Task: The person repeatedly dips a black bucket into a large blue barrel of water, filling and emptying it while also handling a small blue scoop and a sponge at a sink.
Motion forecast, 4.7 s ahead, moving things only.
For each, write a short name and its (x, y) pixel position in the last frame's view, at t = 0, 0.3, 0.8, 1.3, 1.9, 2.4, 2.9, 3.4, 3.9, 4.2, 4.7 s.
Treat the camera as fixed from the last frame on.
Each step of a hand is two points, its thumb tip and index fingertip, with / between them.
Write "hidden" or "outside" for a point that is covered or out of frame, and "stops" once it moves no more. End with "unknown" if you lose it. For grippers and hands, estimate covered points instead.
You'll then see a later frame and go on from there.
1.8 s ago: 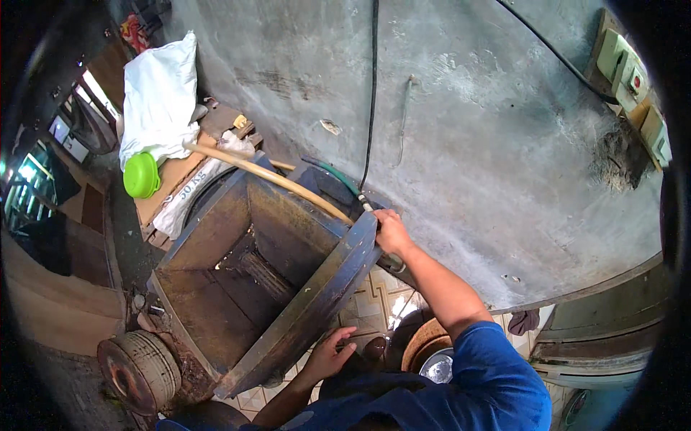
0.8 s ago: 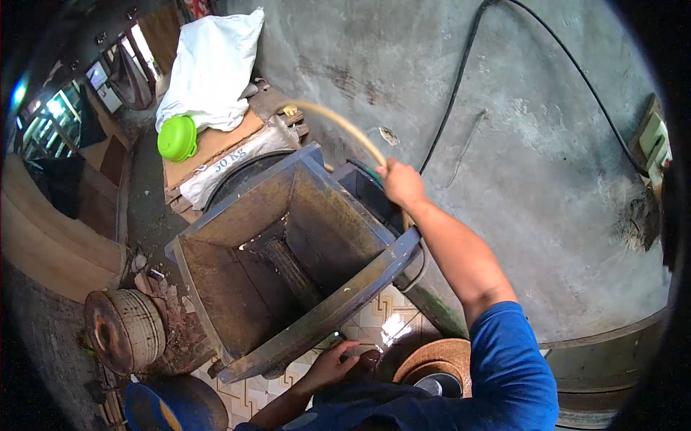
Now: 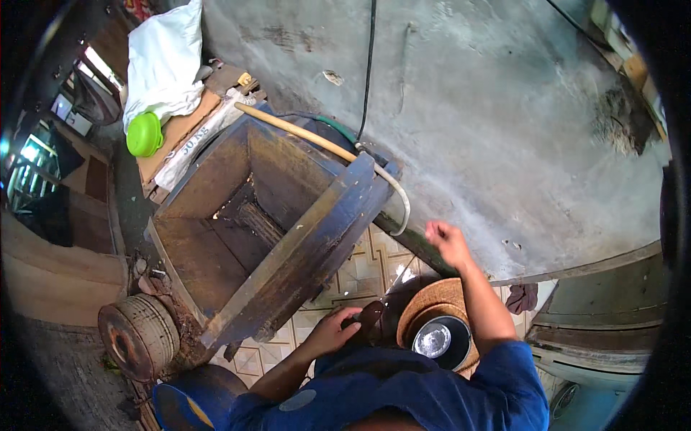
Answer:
black plastic bucket: (441, 342) (441, 342) (441, 342) (441, 342) (441, 342) (441, 342) (441, 342) (441, 342) (438, 341) (437, 342) (422, 324)
stack of round woven bamboo trays: (436, 312) (436, 312) (436, 312) (436, 312) (436, 312) (436, 312) (436, 312) (436, 312) (448, 324) (447, 325) (437, 321)
left hand: (358, 325)/(359, 308) (371, 297)/(376, 272) (391, 350)/(395, 336) (375, 364)/(375, 351) (340, 351)/(339, 343) (323, 348)/(322, 342) (328, 352)/(328, 344) (310, 386)/(320, 372) (307, 391)/(311, 375) stops
right hand: (427, 234)/(428, 231) (440, 295)/(440, 296) (431, 350)/(432, 349) (440, 370)/(438, 370) (413, 405)/(413, 404) (385, 417)/(384, 417) (394, 410)/(389, 407) (405, 387)/(401, 385) (428, 369)/(426, 362) (440, 372)/(436, 363) (405, 359)/(396, 349)

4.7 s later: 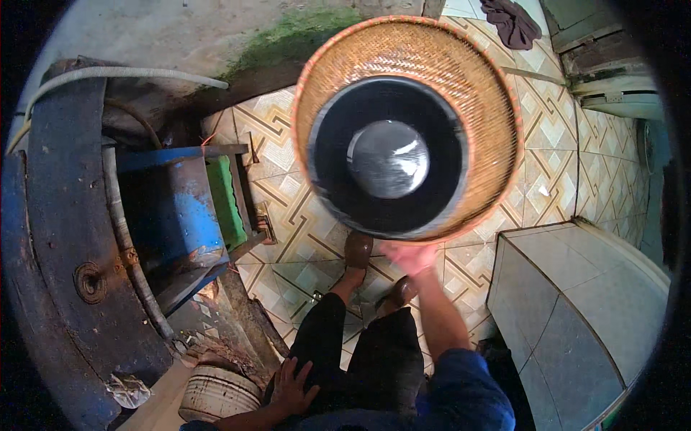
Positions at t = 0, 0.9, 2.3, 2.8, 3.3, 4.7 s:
black plastic bucket: (388, 157) (275, 155) outside outside outside outside
stack of round woven bamboo trays: (410, 127) (331, 151) (332, 187) stops
left hand: (319, 388)/(309, 363) (302, 237)/(285, 201) outside (469, 426)/(484, 386) outside (435, 425)/(441, 410)
right hand: (432, 229)/(404, 224) (398, 208)/(415, 198) (493, 416)/(495, 406) outside outside outside

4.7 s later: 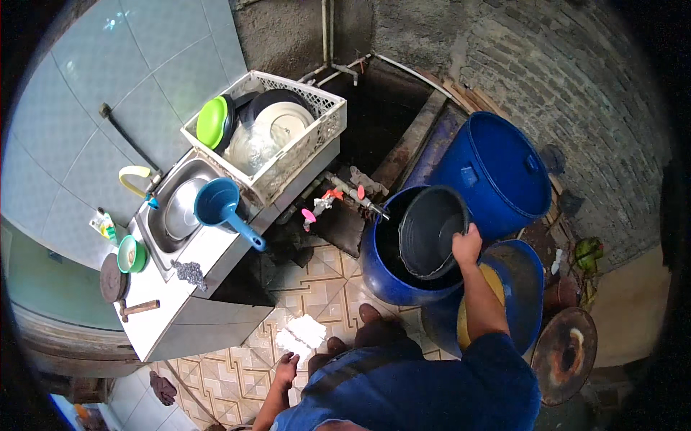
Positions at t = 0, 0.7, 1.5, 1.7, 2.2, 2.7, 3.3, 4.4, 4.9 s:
black plastic bucket: (433, 233) (438, 242) (418, 249) (431, 240) (413, 251) (270, 372) (206, 414) (151, 391) (139, 373)
left hand: (297, 355)/(294, 353) (294, 387)/(287, 385) (313, 383)/(306, 383) (317, 380)/(309, 379) (322, 384)/(317, 384) (327, 429)/(328, 429) outside outside outside
right hand: (459, 234)/(464, 229) (434, 246)/(438, 240) (444, 255)/(444, 250) (460, 250)/(460, 243) (464, 251)/(452, 229) (288, 354)/(272, 345) (197, 402)/(192, 398) (144, 380)/(141, 376) (133, 363)/(132, 358)

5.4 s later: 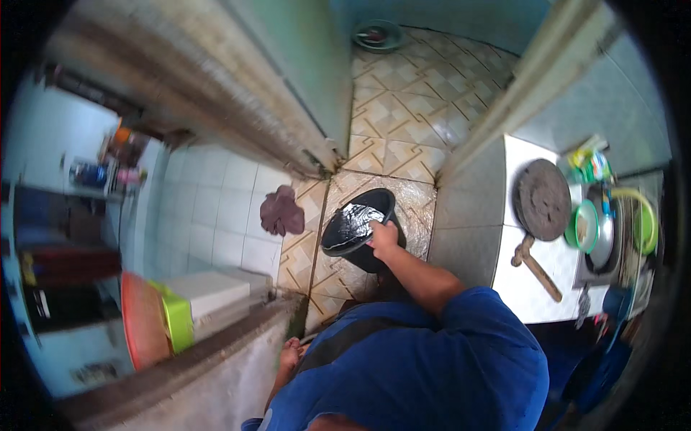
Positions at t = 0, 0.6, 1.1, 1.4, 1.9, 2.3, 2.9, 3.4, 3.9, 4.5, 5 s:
black plastic bucket: (361, 228) (371, 191) (382, 188) (393, 223) (404, 334) (408, 383) (481, 375) (466, 412) (465, 430) (549, 430) (593, 398)
left hand: (296, 337)/(298, 335) (273, 259)/(273, 259) (271, 178)/(270, 177) (301, 165)/(301, 164) (338, 188)/(337, 186) (377, 217)/(374, 216) (413, 238)/(410, 232) (418, 288)/(409, 280) (449, 338)/(443, 326) (494, 333)/(488, 327) (508, 319)/(501, 313)
right hand: (371, 222)/(375, 222) (386, 192)/(381, 194) (402, 215)/(399, 213) (408, 254)/(405, 250) (409, 344)/(403, 343) (402, 371)/(399, 379) (462, 369)/(461, 379) (452, 420)/(449, 423) outside outside (586, 410)/(582, 414)

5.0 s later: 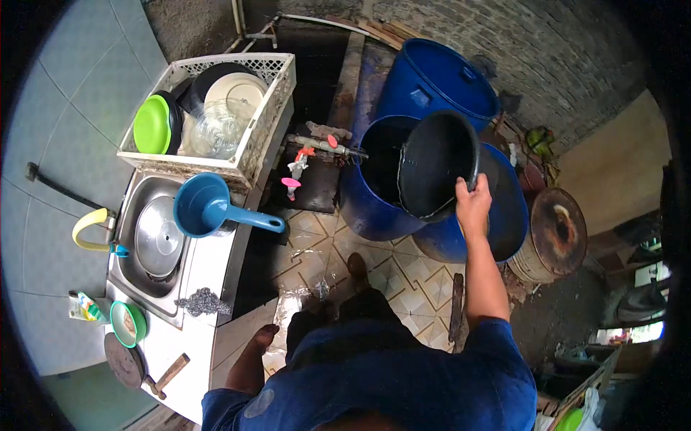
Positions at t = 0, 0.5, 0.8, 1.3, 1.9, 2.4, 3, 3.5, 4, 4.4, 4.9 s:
black plastic bucket: (438, 166) (401, 170) (399, 175) (397, 183) (427, 166) (336, 337) (306, 384) (314, 343) (349, 300) (314, 282) (322, 263)
left hand: (279, 327)/(278, 327) (298, 342)/(293, 340) (315, 357)/(301, 349) (323, 345)/(320, 343) (334, 350)/(327, 350) (355, 404)/(351, 402) outside (361, 423)/(359, 419) (363, 420)/(362, 417) (368, 417)/(366, 415) (354, 401)/(354, 401)
right hand: (462, 180)/(470, 186) (410, 173)/(414, 169) (401, 181)/(406, 175) (419, 174)/(417, 172) (469, 169)/(466, 169) (375, 317)/(369, 312) (310, 366)/(312, 367) (325, 330)/(328, 330) (351, 300)/(353, 296) (295, 294)/(298, 284) (343, 265)/(351, 260)

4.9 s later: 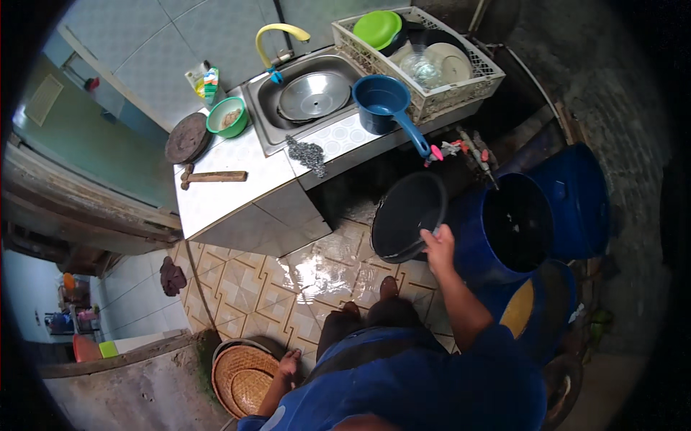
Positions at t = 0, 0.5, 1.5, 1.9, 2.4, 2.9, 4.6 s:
black plastic bucket: (410, 217) (527, 240) (504, 230) (492, 231) (524, 220) (501, 236) (403, 239)
left hand: (301, 350)/(300, 350) (305, 314)/(302, 313) (313, 334)/(304, 331) (315, 335)/(307, 326) (319, 311)/(312, 308) (315, 318)/(312, 317) (298, 333)/(299, 332)
right hand: (423, 232)/(431, 234) (546, 262)/(550, 271) (490, 235)/(497, 232) (499, 228)/(500, 229) (544, 237)/(544, 236) (539, 259)/(541, 250) (412, 236)/(416, 237)

